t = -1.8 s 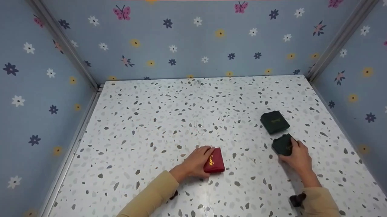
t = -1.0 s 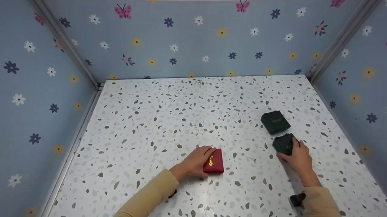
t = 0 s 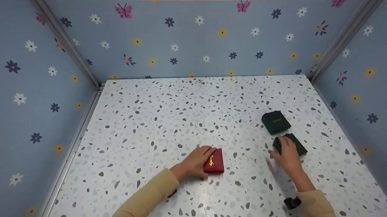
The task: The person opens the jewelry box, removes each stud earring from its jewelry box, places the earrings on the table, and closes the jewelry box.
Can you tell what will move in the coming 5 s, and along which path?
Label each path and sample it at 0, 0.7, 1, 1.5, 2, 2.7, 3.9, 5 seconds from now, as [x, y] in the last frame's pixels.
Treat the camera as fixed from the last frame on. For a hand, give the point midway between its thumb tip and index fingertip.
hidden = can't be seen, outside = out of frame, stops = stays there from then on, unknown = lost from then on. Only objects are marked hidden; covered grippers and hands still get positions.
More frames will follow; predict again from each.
right hand: [269, 141] [247, 146] [238, 149] [227, 155] [220, 158] [217, 158] stops

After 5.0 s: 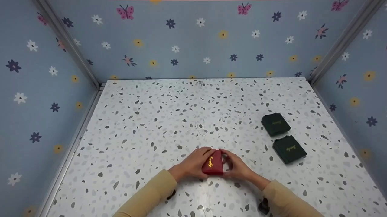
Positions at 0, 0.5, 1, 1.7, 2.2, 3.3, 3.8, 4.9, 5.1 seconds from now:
red jewelry box lid with gold lettering: hidden [211, 162] [211, 162] [210, 163] [210, 162] [209, 162] [203, 160] [186, 158] [183, 158]

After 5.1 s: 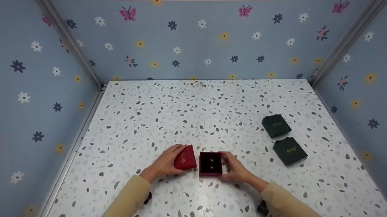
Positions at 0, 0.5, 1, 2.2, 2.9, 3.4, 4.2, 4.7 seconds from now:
left hand: [182, 155] [179, 156] [179, 156] [191, 149] [201, 150] [205, 152] [208, 155] [208, 155]

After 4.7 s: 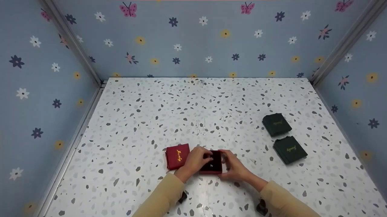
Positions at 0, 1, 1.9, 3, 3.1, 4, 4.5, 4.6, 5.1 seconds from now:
small stud earring: [212, 158] [212, 159] [213, 157] [210, 141] [210, 139] [212, 131] [210, 130] [210, 130] hidden
left hand: [208, 153] [208, 155] [209, 153] [205, 137] [205, 136] [205, 127] [205, 125] stops

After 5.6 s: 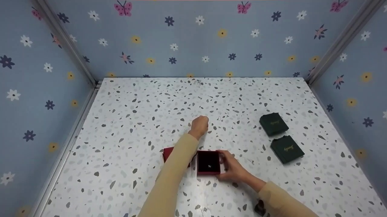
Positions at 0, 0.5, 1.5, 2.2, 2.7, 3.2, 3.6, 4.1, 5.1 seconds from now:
left hand: [201, 123] [202, 122] [205, 128] [204, 139] [206, 150] [205, 158] stops

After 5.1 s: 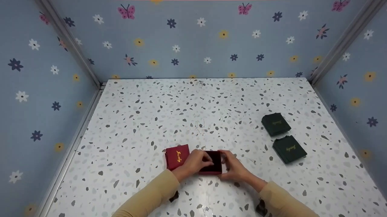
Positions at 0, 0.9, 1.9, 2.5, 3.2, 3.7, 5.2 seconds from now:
small stud earring: [213, 164] [213, 146] [212, 133] [211, 133] [211, 132] hidden hidden
left hand: [209, 159] [207, 142] [205, 131] [204, 130] [205, 129] [205, 126] [186, 142]

